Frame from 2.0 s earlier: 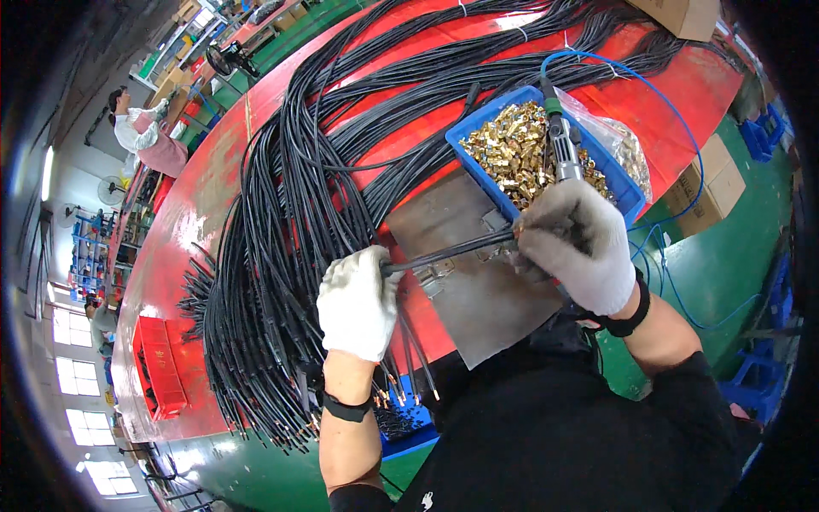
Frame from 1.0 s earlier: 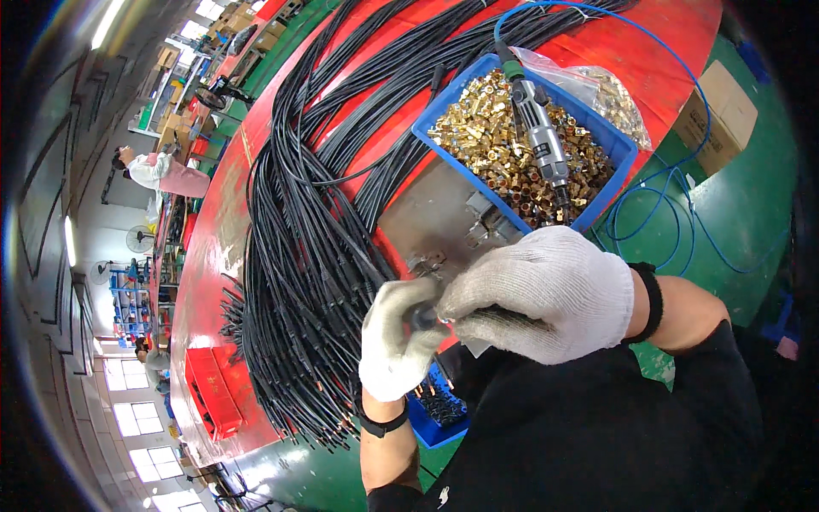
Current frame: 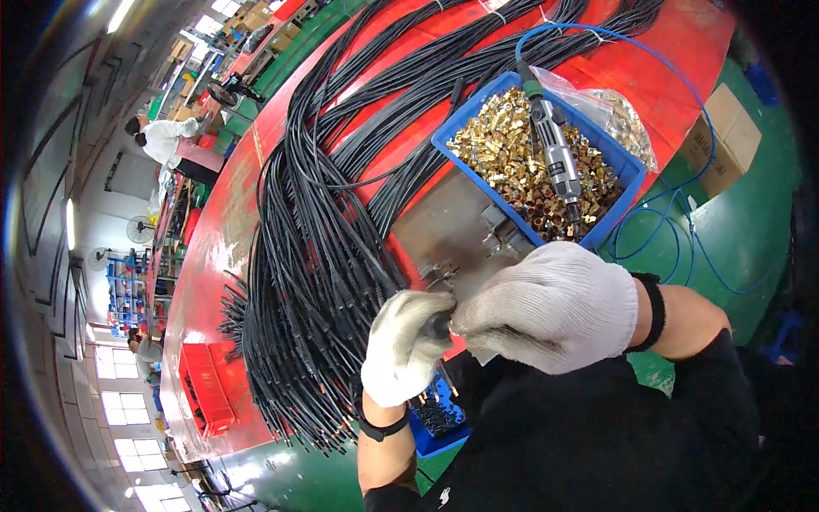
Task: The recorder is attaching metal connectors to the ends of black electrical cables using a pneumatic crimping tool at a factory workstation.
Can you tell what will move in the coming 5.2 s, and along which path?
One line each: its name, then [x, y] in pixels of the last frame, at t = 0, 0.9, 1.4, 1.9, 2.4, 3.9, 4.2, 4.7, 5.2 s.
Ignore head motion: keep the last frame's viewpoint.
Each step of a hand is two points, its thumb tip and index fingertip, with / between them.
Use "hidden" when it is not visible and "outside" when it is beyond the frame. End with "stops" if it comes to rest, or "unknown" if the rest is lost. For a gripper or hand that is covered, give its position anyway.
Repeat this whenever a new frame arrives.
black electrical cable: [439, 326] [461, 309] [471, 321] [449, 304] [455, 300] [439, 288] hidden hidden hidden
left hand: [443, 344]/[441, 301] [465, 327]/[452, 288] [462, 342]/[467, 302] [450, 332]/[442, 294] [457, 329]/[446, 290] [446, 304]/[428, 269] [363, 321]/[338, 302] [344, 325]/[338, 316] [384, 319]/[379, 288]
right hand: [482, 348]/[464, 332] [483, 311]/[478, 297] [477, 330]/[455, 307] [457, 326]/[440, 280] [453, 323]/[447, 290] [438, 270]/[451, 264] [482, 23]/[481, 35] [397, 341]/[418, 325] [395, 322]/[402, 315]

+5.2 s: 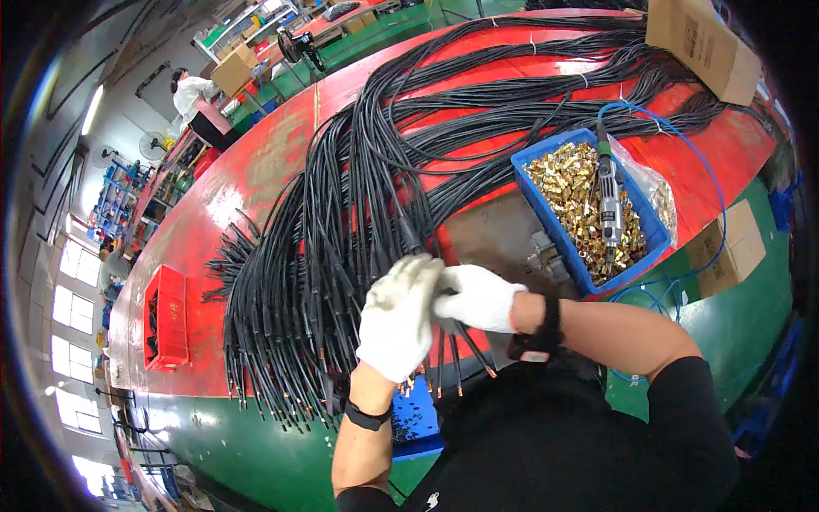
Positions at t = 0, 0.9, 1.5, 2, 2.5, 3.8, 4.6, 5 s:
black electrical cable: [420, 250] [477, 294] [460, 284] [457, 283] [459, 279] [455, 280] [387, 296] [386, 294]
small brass connector: hidden hidden hidden hidden [493, 264] [469, 275] stops
left hand: [427, 297]/[436, 266] [462, 309]/[470, 289] [451, 296]/[455, 283] [452, 294]/[457, 274] [446, 294]/[461, 265] [450, 293]/[454, 276] [451, 294]/[458, 284] [453, 291]/[456, 284]
right hand: [431, 306]/[432, 303] [520, 295]/[525, 293] [575, 209]/[561, 203] [574, 210]/[571, 200] [502, 261]/[495, 253] [478, 277]/[469, 270] [477, 274]/[475, 266] [472, 272]/[477, 269]

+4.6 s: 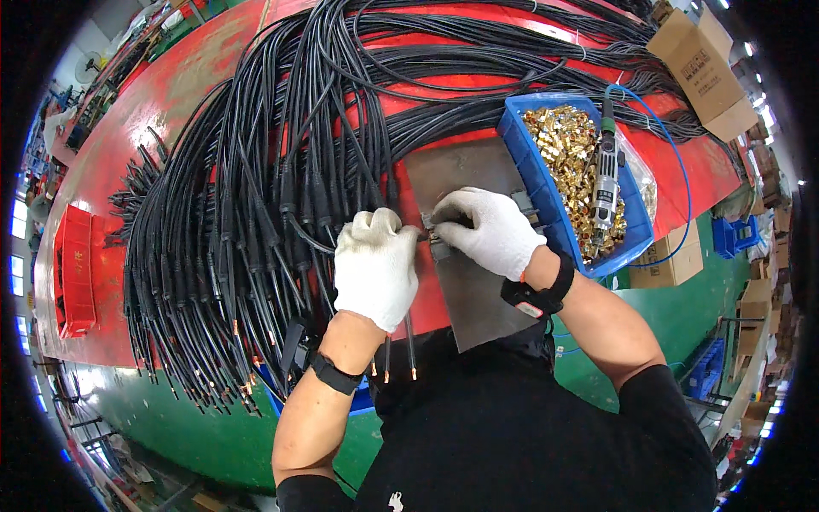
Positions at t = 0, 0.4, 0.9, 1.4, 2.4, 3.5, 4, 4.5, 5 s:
pneumatic screwdriver: [607, 177] [607, 177] [607, 177] [607, 177] [671, 176] [493, 144] [444, 151] [450, 163] [445, 162]
blue bin of brass connectors: [576, 179] [576, 179] [583, 174] [606, 185] [608, 178] stops
left hand: [404, 250]/[414, 238] [406, 245]/[410, 238] [397, 249]/[396, 239] [400, 249]/[402, 241] [408, 246]/[409, 239] [405, 249]/[411, 239] [403, 252]/[405, 244] stops
right hand: [442, 229]/[437, 218] [436, 226]/[439, 223] [551, 223]/[545, 187] [596, 240]/[593, 208] [664, 162]/[659, 166] [431, 174]/[424, 143] [400, 217]/[394, 176] [399, 223]/[395, 178] [399, 216]/[399, 178]

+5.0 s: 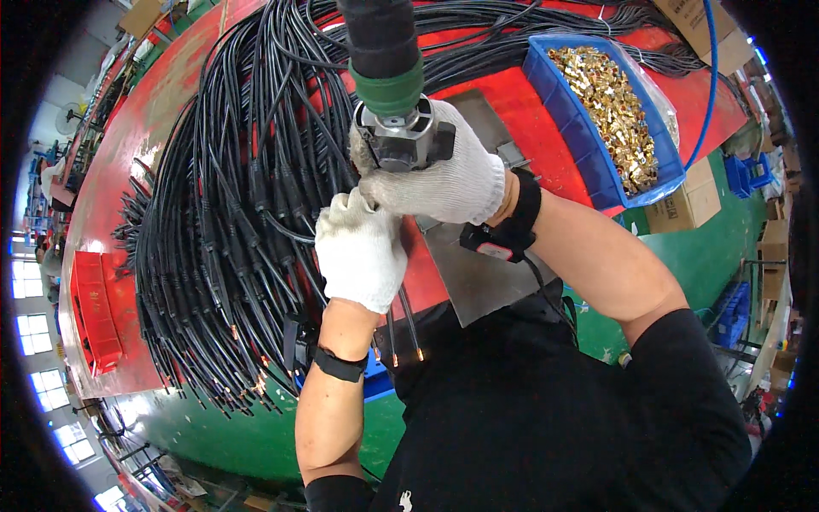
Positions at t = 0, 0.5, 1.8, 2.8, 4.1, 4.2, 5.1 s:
pneumatic screwdriver: [395, 125] [550, 58] [641, 116] stops
black electrical cable: [294, 236] [287, 236] [431, 178] [412, 189] [451, 207] [442, 209] [450, 216]
small brass connector: hidden [415, 204] [450, 163] [495, 138] [546, 193] [538, 195] [535, 240]
left hand: [387, 226]/[386, 217] [386, 221]/[386, 211] [418, 199]/[415, 179] [345, 204]/[339, 148] [430, 244]/[430, 185] [420, 249]/[416, 189] [434, 234]/[435, 173]
right hand: [362, 193]/[355, 153] [520, 8]/[503, 16] [464, 144]/[434, 148] [516, 117]/[481, 121] [558, 226]/[554, 184] [546, 230]/[549, 188] [549, 299]/[561, 255]

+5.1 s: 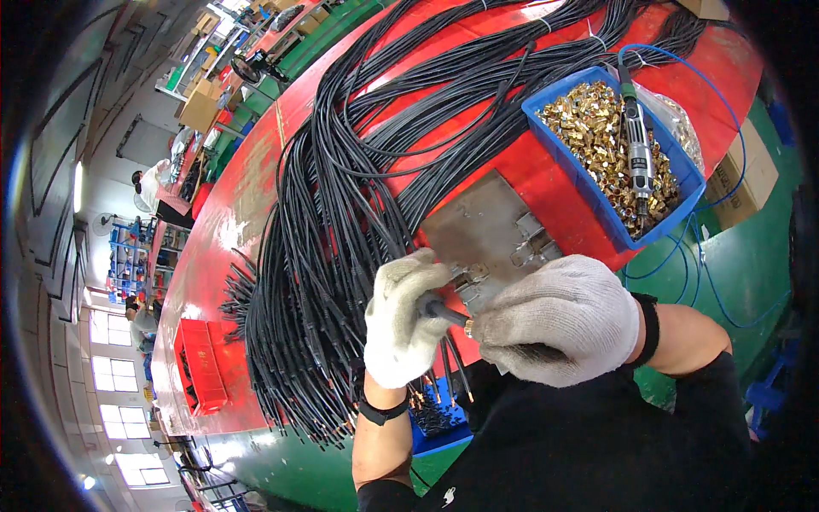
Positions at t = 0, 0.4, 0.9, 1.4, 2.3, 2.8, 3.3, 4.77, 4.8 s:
black electrical cable: [439, 310] [433, 322] [448, 312] [464, 309] [394, 214] [371, 227] [370, 238] [404, 283] [403, 285]
small brass connector: [470, 328] [463, 351] [476, 322] [480, 305] hidden hidden hidden hidden hidden
left hand: [452, 313]/[441, 275] [464, 321]/[429, 288] [459, 320]/[448, 283] [483, 328]/[464, 284] [374, 228]/[394, 211] [422, 207]/[430, 207] [417, 202]/[434, 203] [423, 243]/[473, 239] [422, 240]/[473, 238]
right hand: [492, 361]/[480, 337] [488, 379]/[467, 358] [495, 354]/[484, 323] [499, 324]/[497, 307] [438, 196]/[436, 206] [406, 197]/[396, 219] [425, 195]/[415, 204] [471, 300]/[455, 285] [476, 290]/[459, 279]

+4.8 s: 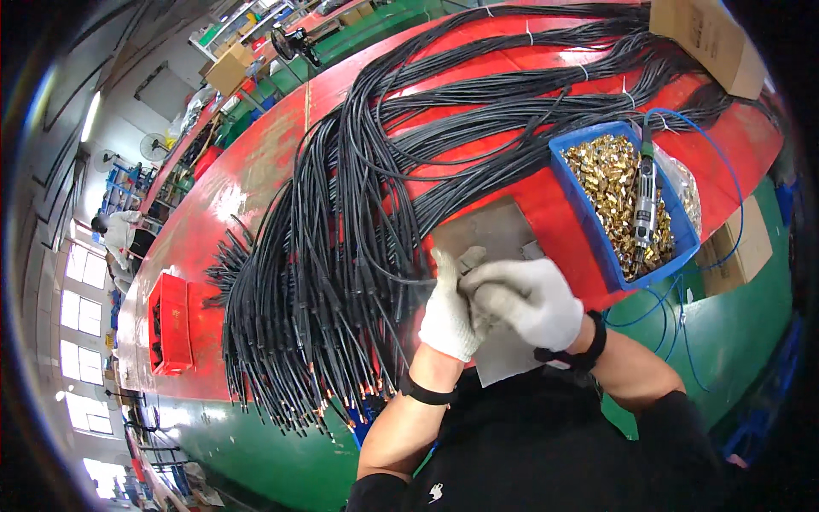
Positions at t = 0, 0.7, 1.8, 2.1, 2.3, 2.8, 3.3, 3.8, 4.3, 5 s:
black electrical cable: hidden [427, 309] [466, 314] [441, 296] [447, 288] [450, 292] [448, 287] [446, 286] [448, 285] [367, 317]
small brass connector: hidden hidden hidden hidden hidden [640, 162] [490, 280] [468, 274] [465, 276] [466, 280]
left hand: [435, 244]/[481, 252] [348, 302]/[360, 300] [454, 323]/[465, 305] [437, 308]/[439, 290] [446, 297]/[447, 283] [438, 303]/[447, 283] [434, 307]/[446, 280] [432, 306]/[443, 277] [435, 306]/[448, 276] [440, 308]/[451, 277]
right hand: [483, 298]/[468, 286] [430, 335]/[452, 327] [497, 312]/[505, 310] [626, 213]/[627, 205] [623, 196]/[623, 179] [624, 178]/[619, 162] [492, 273]/[483, 257] [479, 266]/[461, 260] [473, 265]/[456, 266] [472, 269]/[464, 271]

